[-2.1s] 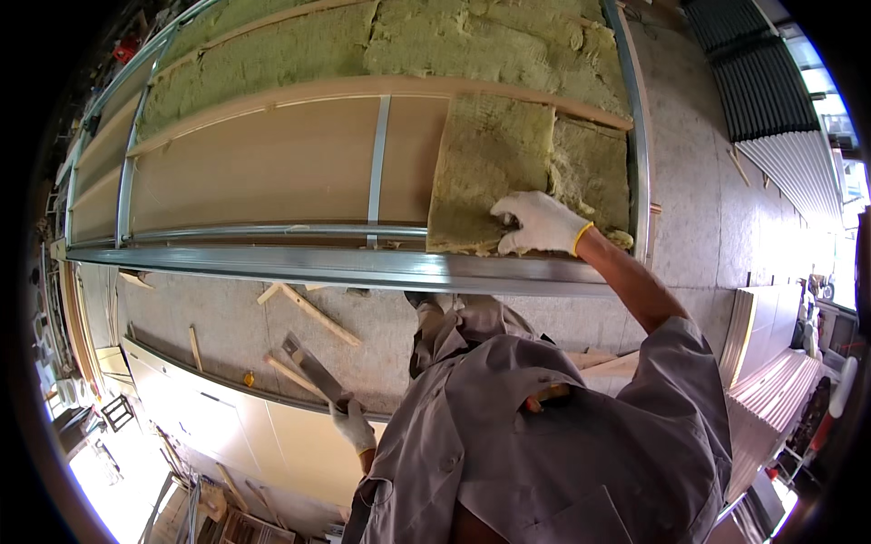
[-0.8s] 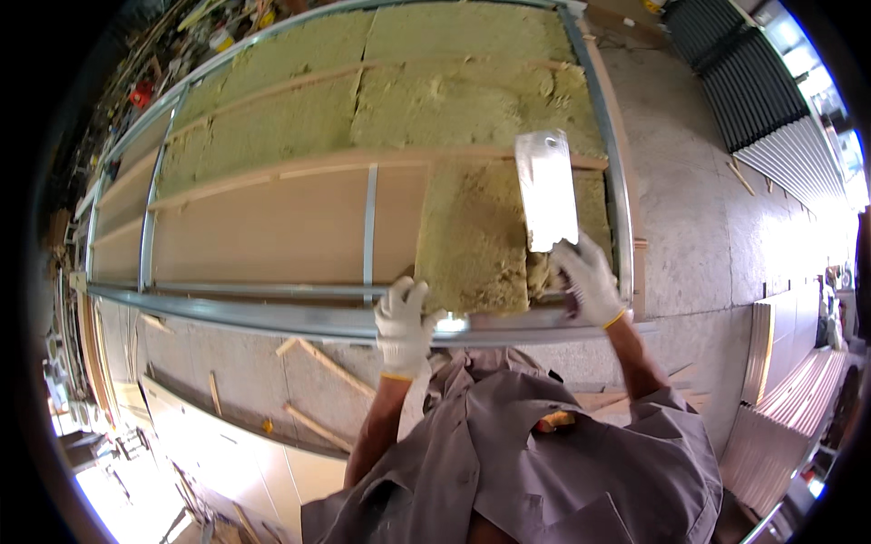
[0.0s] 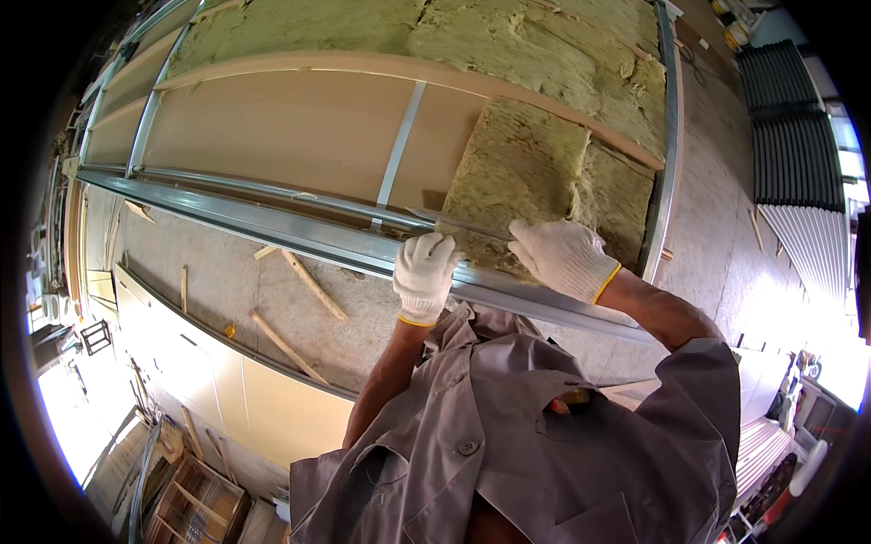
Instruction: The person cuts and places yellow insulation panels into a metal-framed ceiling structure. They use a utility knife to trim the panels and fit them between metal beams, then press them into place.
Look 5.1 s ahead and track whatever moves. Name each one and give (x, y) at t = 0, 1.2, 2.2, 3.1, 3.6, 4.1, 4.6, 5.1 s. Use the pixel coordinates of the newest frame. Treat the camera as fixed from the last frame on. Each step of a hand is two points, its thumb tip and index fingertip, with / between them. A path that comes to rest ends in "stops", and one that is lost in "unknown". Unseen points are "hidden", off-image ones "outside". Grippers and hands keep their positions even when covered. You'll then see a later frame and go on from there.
steel cleaver: (471, 226) (585, 235) (578, 213) (476, 233) (604, 282) (542, 226) (534, 227) (589, 232)
narrow yellow insulation strip: hidden hidden hidden hidden (510, 256) (504, 264) (418, 288) (351, 186)
left hand: (456, 256)/(452, 243) (471, 265)/(474, 228) (462, 256)/(435, 192) (468, 245)/(456, 238) (470, 240)/(458, 231) (465, 246)/(455, 236) (359, 285)/(358, 271) (362, 169)/(335, 147)
right hand: (517, 250)/(531, 241) (624, 272)/(636, 271) (600, 252)/(602, 260) (524, 262)/(543, 255) (630, 309)/(633, 306) (586, 254)/(597, 254) (575, 252)/(587, 250) (613, 276)/(615, 282)

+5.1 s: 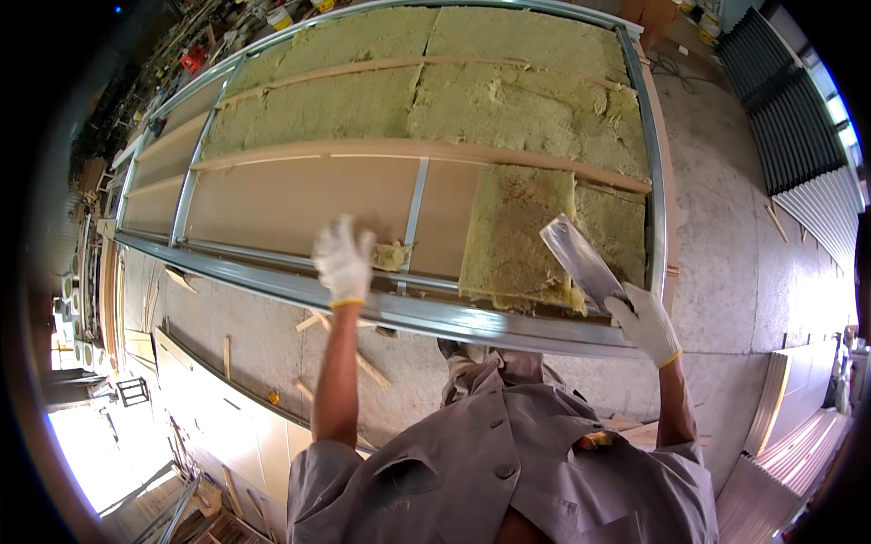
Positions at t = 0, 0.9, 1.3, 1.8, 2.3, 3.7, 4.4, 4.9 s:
steel cleaver: (584, 265) (620, 279) (634, 294) (636, 299) (653, 286) (487, 264) (346, 238) (268, 234)
yellow insulation panel: (520, 234) (522, 223) (517, 224) (517, 229) (505, 224) stops
narrow yellow insulation strip: (374, 256) (369, 251) (369, 251) (369, 251) (369, 251) (399, 241) (336, 235) (122, 192)
small yellow insulation scrap: hidden hidden hidden (567, 236) (548, 233) hidden hidden hidden
left hand: (382, 241)/(357, 223) (531, 298)/(547, 279) (531, 287)/(552, 257) (552, 224)/(554, 182) (541, 238)/(549, 189) (368, 250)/(361, 231) (287, 269)/(288, 259) (147, 273)/(142, 273)
right hand: (612, 301)/(617, 307) (631, 323)/(629, 330) (640, 339)/(636, 344) (637, 347)/(632, 348) (653, 324)/(645, 329) (505, 316)/(508, 324) (360, 283)/(364, 291) (277, 263)/(282, 266)

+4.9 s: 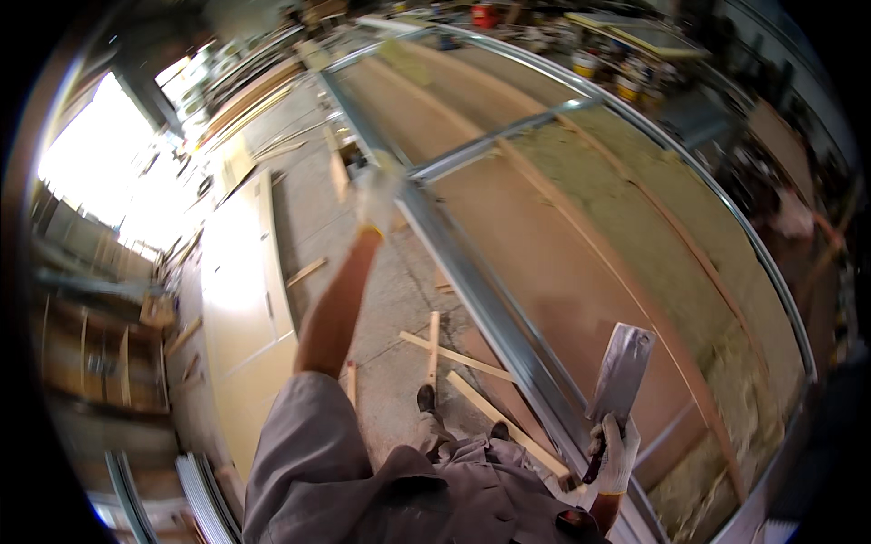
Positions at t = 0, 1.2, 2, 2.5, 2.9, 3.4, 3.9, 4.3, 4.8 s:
steel cleaver: (619, 381) (309, 162) (318, 133) (322, 123) (315, 118) hidden hidden hidden (291, 81)
narrow yellow insulation strip: (406, 61) (394, 102) (394, 102) hidden hidden hidden hidden hidden hidden
small yellow insulation scrap: hidden (268, 288) (242, 217) (234, 188) (240, 152) (248, 121) (245, 118) (242, 116) (246, 102)
left hand: (387, 185)/(379, 176) (265, 287)/(270, 296) (246, 191)/(246, 201) (237, 186)/(234, 191) (241, 168)/(239, 174) (250, 118)/(250, 122) (251, 131)/(251, 133) (244, 113)/(244, 117) (247, 100)/(246, 104)
right hand: (610, 416)/(606, 418) (313, 168)/(317, 171) (323, 169)/(329, 171) (318, 130)/(322, 131) (312, 120)/(317, 121) (299, 104)/(302, 105) (300, 84)/(302, 85) (295, 87)/(300, 86) (291, 82)/(292, 82)

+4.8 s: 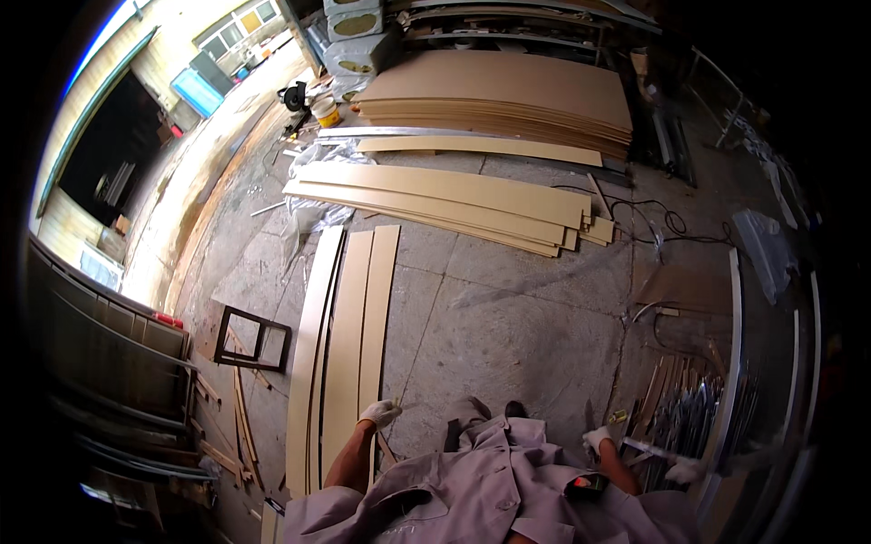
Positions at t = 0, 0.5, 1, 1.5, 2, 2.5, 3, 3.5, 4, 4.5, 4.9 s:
steel cleaver: (589, 415) (571, 310) (522, 221) (470, 160) (429, 130) (411, 102) (387, 99) (386, 93) (389, 112) (376, 99) hidden
small yellow insulation scrap: (396, 409) (368, 321) (351, 248) (335, 240) (313, 176) (310, 149) hidden hidden hidden hidden (323, 11)
left hand: (402, 411)/(395, 413) (390, 337)/(390, 346) (357, 247)/(357, 257) (343, 237)/(342, 242) (319, 173)/(321, 178) (315, 145)/(318, 150) (305, 145)/(306, 149) (299, 122)/(299, 124) (310, 82)/(308, 85) (316, 23)/(318, 28) (326, 6)/(331, 9)
right hand: (583, 437)/(584, 438) (572, 326)/(573, 328) (521, 231)/(523, 232) (471, 168)/(473, 169) (433, 134)/(433, 133) (411, 105)/(412, 106) (386, 102)/(386, 102) (382, 98)/(382, 98) (384, 114)/(384, 118) (378, 96)/(376, 98) (373, 64)/(372, 64)

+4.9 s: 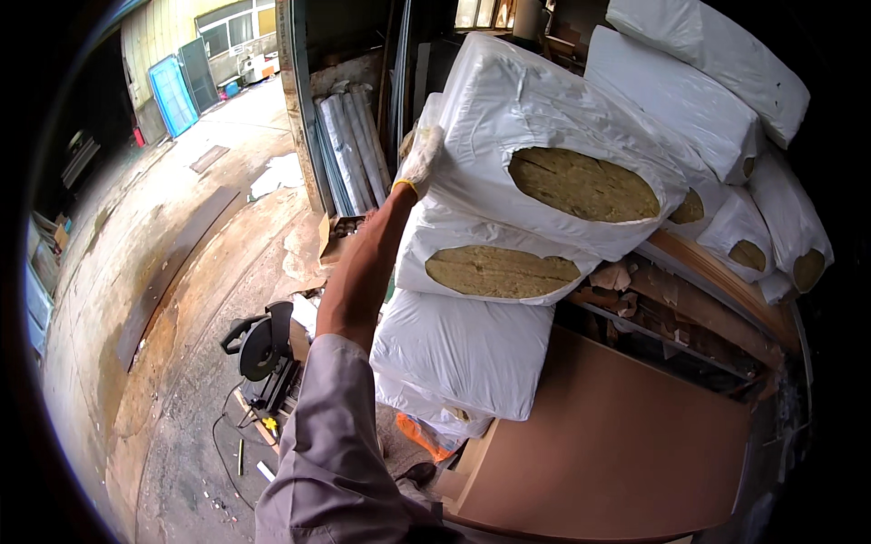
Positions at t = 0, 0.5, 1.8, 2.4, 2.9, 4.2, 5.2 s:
steel cleaver: hidden hidden outside outside outside (538, 493) (496, 476)
small yellow insulation scrap: (407, 143) (438, 137) hidden hidden hidden (446, 343) (446, 343)
white plastic-wrapped insulation bale: (551, 150) (552, 149) (567, 156) (647, 293) (610, 497) (583, 476) (578, 478)
left hand: (435, 130)/(439, 141) (443, 131)/(442, 137) (464, 185)/(473, 169) (690, 387)/(691, 374) (603, 527)/(640, 509) (507, 495)/(499, 493) (502, 496)/(501, 498)
right hand: (554, 525)/(551, 529) outside outside outside outside (545, 515)/(555, 511) (515, 491)/(519, 488)

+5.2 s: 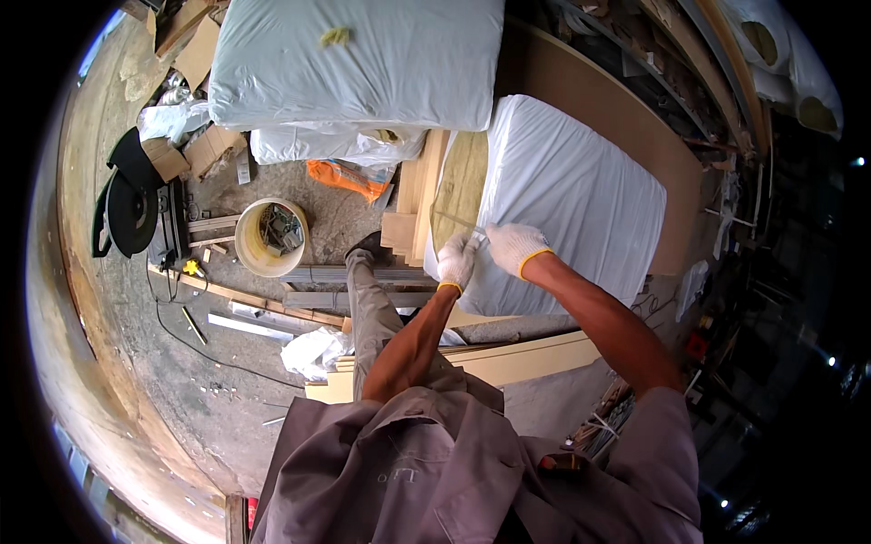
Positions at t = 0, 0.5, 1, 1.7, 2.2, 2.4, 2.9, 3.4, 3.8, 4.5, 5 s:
steel cleaver: (463, 222) (488, 244) (546, 252) (640, 278) (524, 248) (554, 243) (534, 251) (557, 252) (528, 254) (581, 259) (618, 301)
white plastic-wrapped insulation bale: (558, 207) (556, 203) (565, 219) (566, 226) (569, 222) (572, 220) (569, 220) (572, 224) (564, 220) (567, 224) (570, 232)
left hand: (472, 242)/(470, 244) (467, 257)/(464, 260) (454, 247)/(452, 250) (474, 244)/(468, 236) (484, 249)/(473, 246) (487, 255)/(479, 247) (488, 254)/(483, 249) (495, 263)/(491, 256) (494, 260)/(485, 255) (503, 273)/(505, 264) (505, 245)/(507, 244)
right hand: (496, 243)/(498, 235) (526, 264)/(533, 261) (583, 271)/(584, 265) (655, 302)/(656, 298) (563, 256)/(561, 253) (593, 254)/(590, 252) (571, 255)/(571, 255) (597, 262)/(596, 261) (569, 262)/(567, 260) (608, 268)/(608, 267) (623, 334)/(626, 333)

